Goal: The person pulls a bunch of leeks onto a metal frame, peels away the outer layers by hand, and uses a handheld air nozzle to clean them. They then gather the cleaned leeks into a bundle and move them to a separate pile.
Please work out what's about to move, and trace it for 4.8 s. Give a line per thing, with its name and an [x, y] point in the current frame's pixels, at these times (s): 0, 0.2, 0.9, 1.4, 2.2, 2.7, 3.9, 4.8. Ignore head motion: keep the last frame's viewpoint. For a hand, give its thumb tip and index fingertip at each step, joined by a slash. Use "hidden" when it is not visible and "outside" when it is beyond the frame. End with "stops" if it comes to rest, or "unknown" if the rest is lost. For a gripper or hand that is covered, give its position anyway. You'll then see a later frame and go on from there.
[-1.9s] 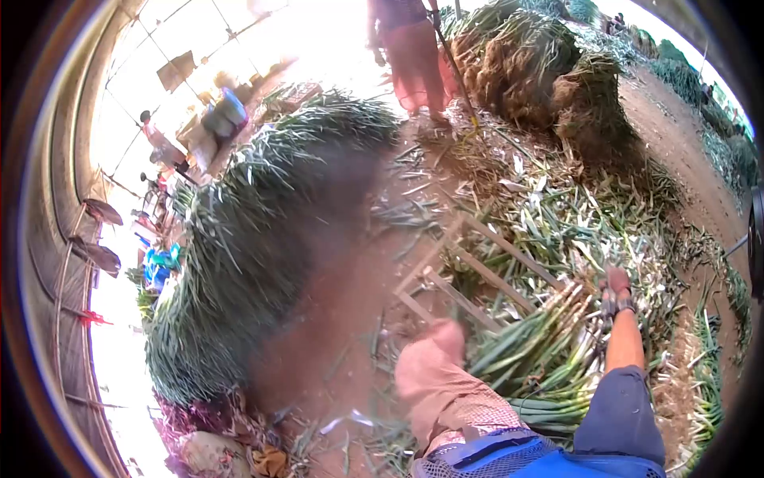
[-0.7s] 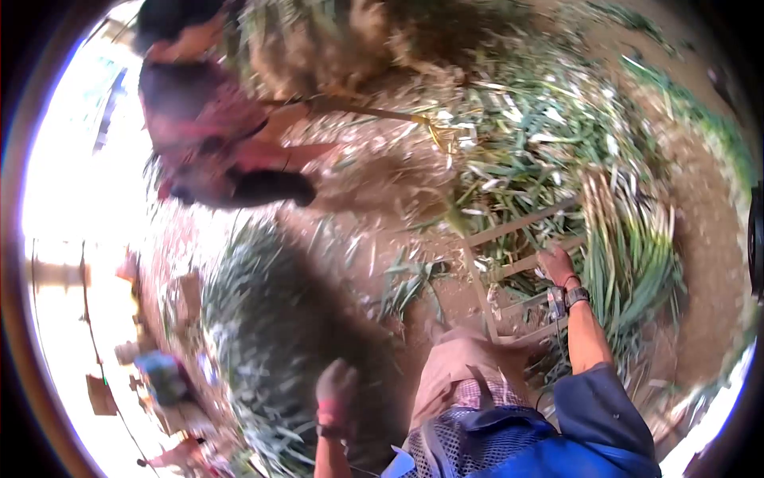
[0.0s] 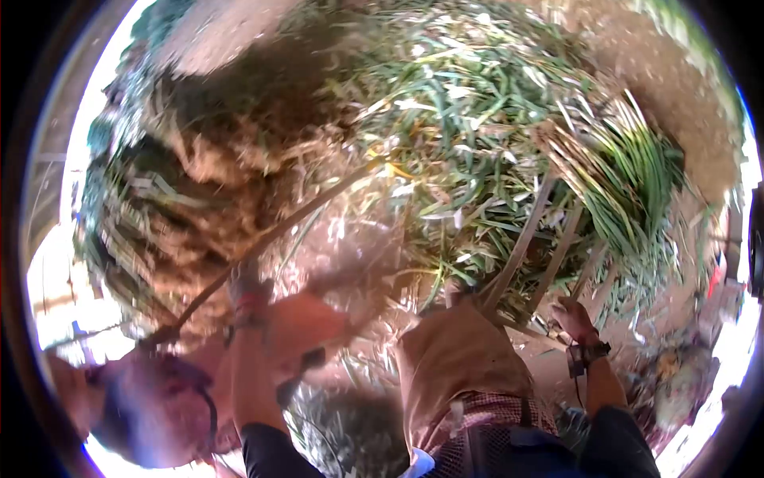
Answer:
brown air hose with yellow nozzle fitting: [269, 237] [269, 237] [269, 237] [220, 145] [687, 271] hidden outside [402, 287]
left hand: [270, 275]/[257, 253] [266, 257]/[258, 235] [175, 181]/[172, 175] [160, 145]/[169, 143] [630, 187]/[622, 177] unknown
right hand: [552, 307]/[554, 299] [565, 346]/[575, 334] [522, 351]/[536, 333] [465, 302]/[470, 287] [668, 424]/[709, 362] unknown

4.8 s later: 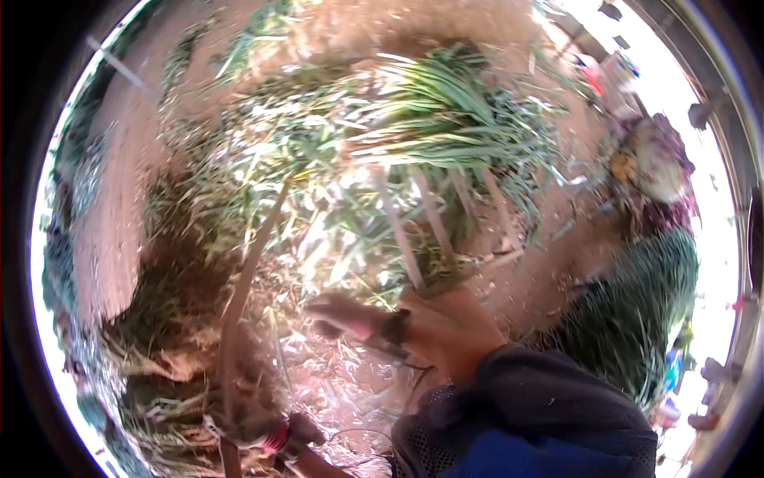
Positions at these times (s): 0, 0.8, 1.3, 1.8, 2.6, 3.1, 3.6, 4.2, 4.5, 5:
brown air hose with yellow nozzle fitting: [232, 325] [360, 303] [280, 351] stops
left hand: [225, 417]/[214, 395] [398, 382]/[368, 374] [393, 383]/[379, 382] [521, 237]/[519, 240] [546, 181]/[540, 186] [534, 145]/[526, 150] [523, 136]/[519, 141] [521, 125]/[519, 130] stops
right hand: [309, 306]/[319, 319] [538, 285]/[537, 284] [609, 263]/[610, 268] [612, 226]/[614, 224] [536, 104]/[534, 104] [475, 108]/[466, 107] [472, 94]/[471, 93] [453, 83]/[447, 85] [455, 81]/[449, 82] [448, 79]/[446, 79]

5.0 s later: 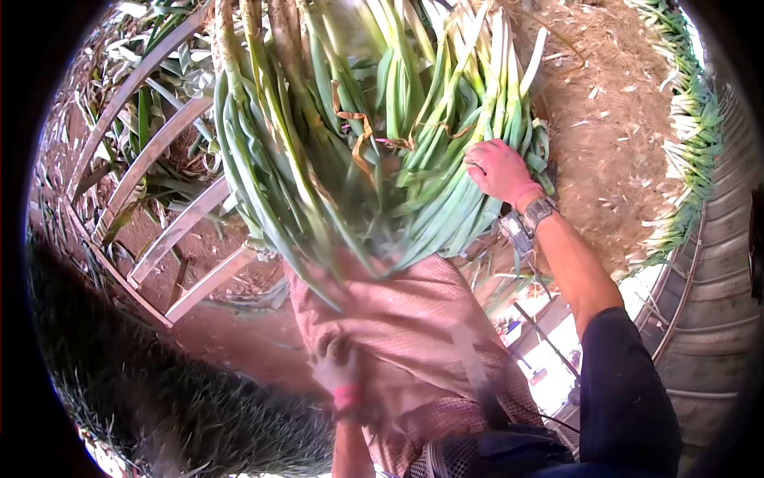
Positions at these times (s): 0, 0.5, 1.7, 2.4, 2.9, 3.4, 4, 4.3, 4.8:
long leek with white stem and green leaves: hidden hidden [288, 346] outside outside outside hidden hidden outside
left hand: [354, 345]/[342, 338] [360, 342]/[348, 336] [381, 444]/[351, 408] outside outside outside unknown
right hand: [468, 159]/[467, 154] [469, 91]/[484, 93] [408, 210]/[365, 192] [405, 452]/[405, 431] [461, 398]/[448, 351] [371, 325]/[364, 321] [424, 234]/[422, 208] [634, 166]/[624, 126] unknown

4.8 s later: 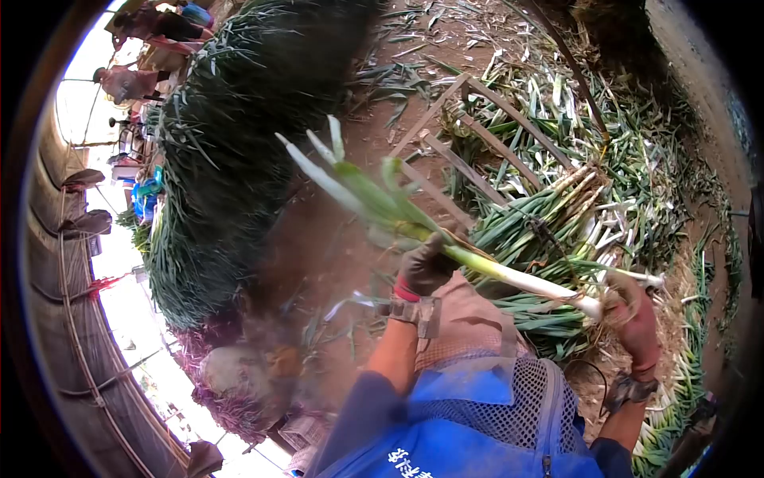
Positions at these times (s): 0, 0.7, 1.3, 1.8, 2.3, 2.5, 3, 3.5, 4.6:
long leek with white stem and green leaves: [446, 247] [460, 250] [406, 218] [388, 190] [459, 222] [447, 225] [436, 240] [440, 227] [428, 209]
left hand: [430, 232]/[454, 223] [464, 244]/[484, 238] [429, 220]/[438, 218] [406, 188]/[413, 181] [476, 231]/[481, 220] [469, 240]/[477, 229] [472, 270]/[478, 256] [468, 261]/[476, 252] [475, 261]/[483, 258]
right hand: [610, 298]/[613, 276] [551, 331]/[548, 316] [486, 292]/[495, 278] [568, 298]/[568, 285] [507, 243]/[514, 235] [512, 231]/[520, 233] [445, 189]/[455, 191] [444, 200]/[450, 205] [399, 163]/[425, 165]

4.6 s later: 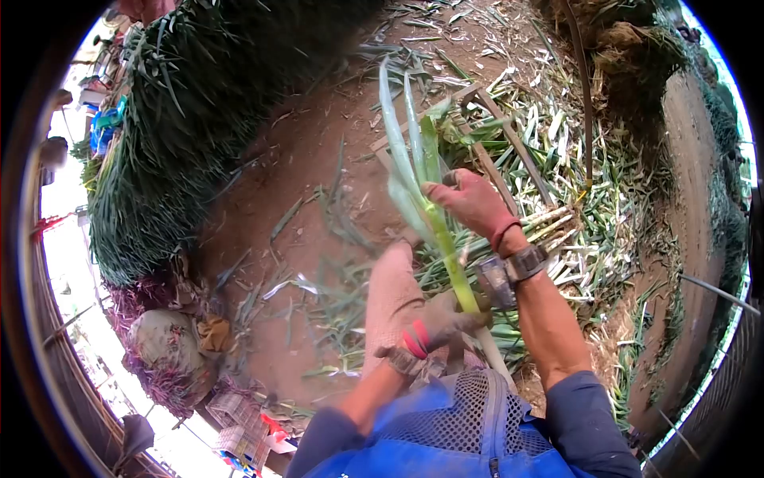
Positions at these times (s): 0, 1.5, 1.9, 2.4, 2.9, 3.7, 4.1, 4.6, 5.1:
long leek with white stem and green leaves: [446, 246] [416, 241] [419, 223] [414, 227] [438, 211] [417, 212] [414, 209] [421, 209] [420, 204]
left hand: [487, 314]/[489, 308] [453, 264]/[455, 260] [401, 217]/[409, 213] [390, 229]/[395, 224] [412, 220]/[429, 220] [404, 212]/[419, 213] [428, 236]/[429, 226] [450, 270]/[454, 271] [421, 212]/[430, 218]
right hand: [428, 185]/[449, 190] [469, 316]/[470, 285] [490, 310]/[493, 287] [489, 307]/[466, 317] [511, 306]/[480, 320] [492, 310]/[483, 310] [493, 309]/[481, 319] [488, 291]/[473, 303] [487, 290]/[476, 302]

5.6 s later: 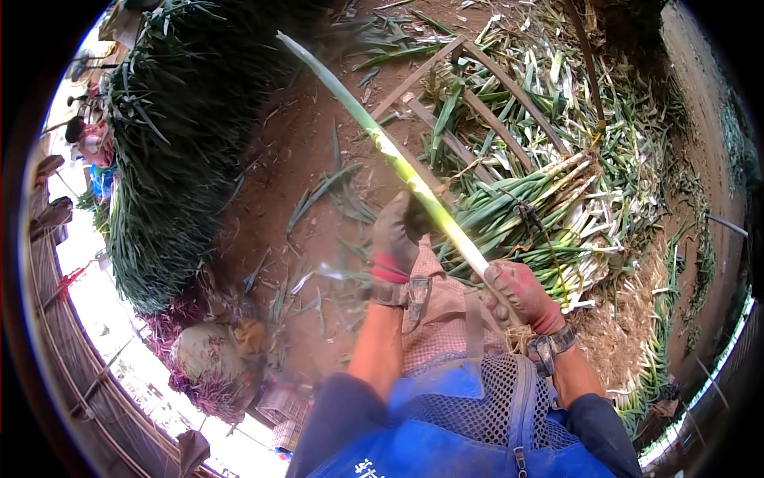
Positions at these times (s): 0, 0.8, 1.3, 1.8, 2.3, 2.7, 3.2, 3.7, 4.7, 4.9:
long leek with white stem and green leaves: [408, 177] [389, 209] [426, 224] [438, 236] [432, 231] [435, 229] [420, 238] [418, 242] [325, 242] [304, 254]
left hand: [403, 194]/[418, 194] [386, 214]/[399, 198] [431, 232]/[441, 230] [434, 231]/[445, 222] [436, 228]/[445, 220] [448, 232]/[456, 231] [443, 240]/[447, 227] [446, 248]/[451, 226] [318, 243]/[320, 220] [304, 252]/[304, 238]
right hand: [490, 266]/[481, 282] [480, 280]/[485, 261] [448, 244]/[451, 225] [462, 246]/[460, 236] [465, 236]/[462, 233] [475, 234]/[476, 238] [473, 239]/[476, 232] [496, 227]/[504, 227] [636, 276]/[640, 276] [617, 293]/[625, 292]

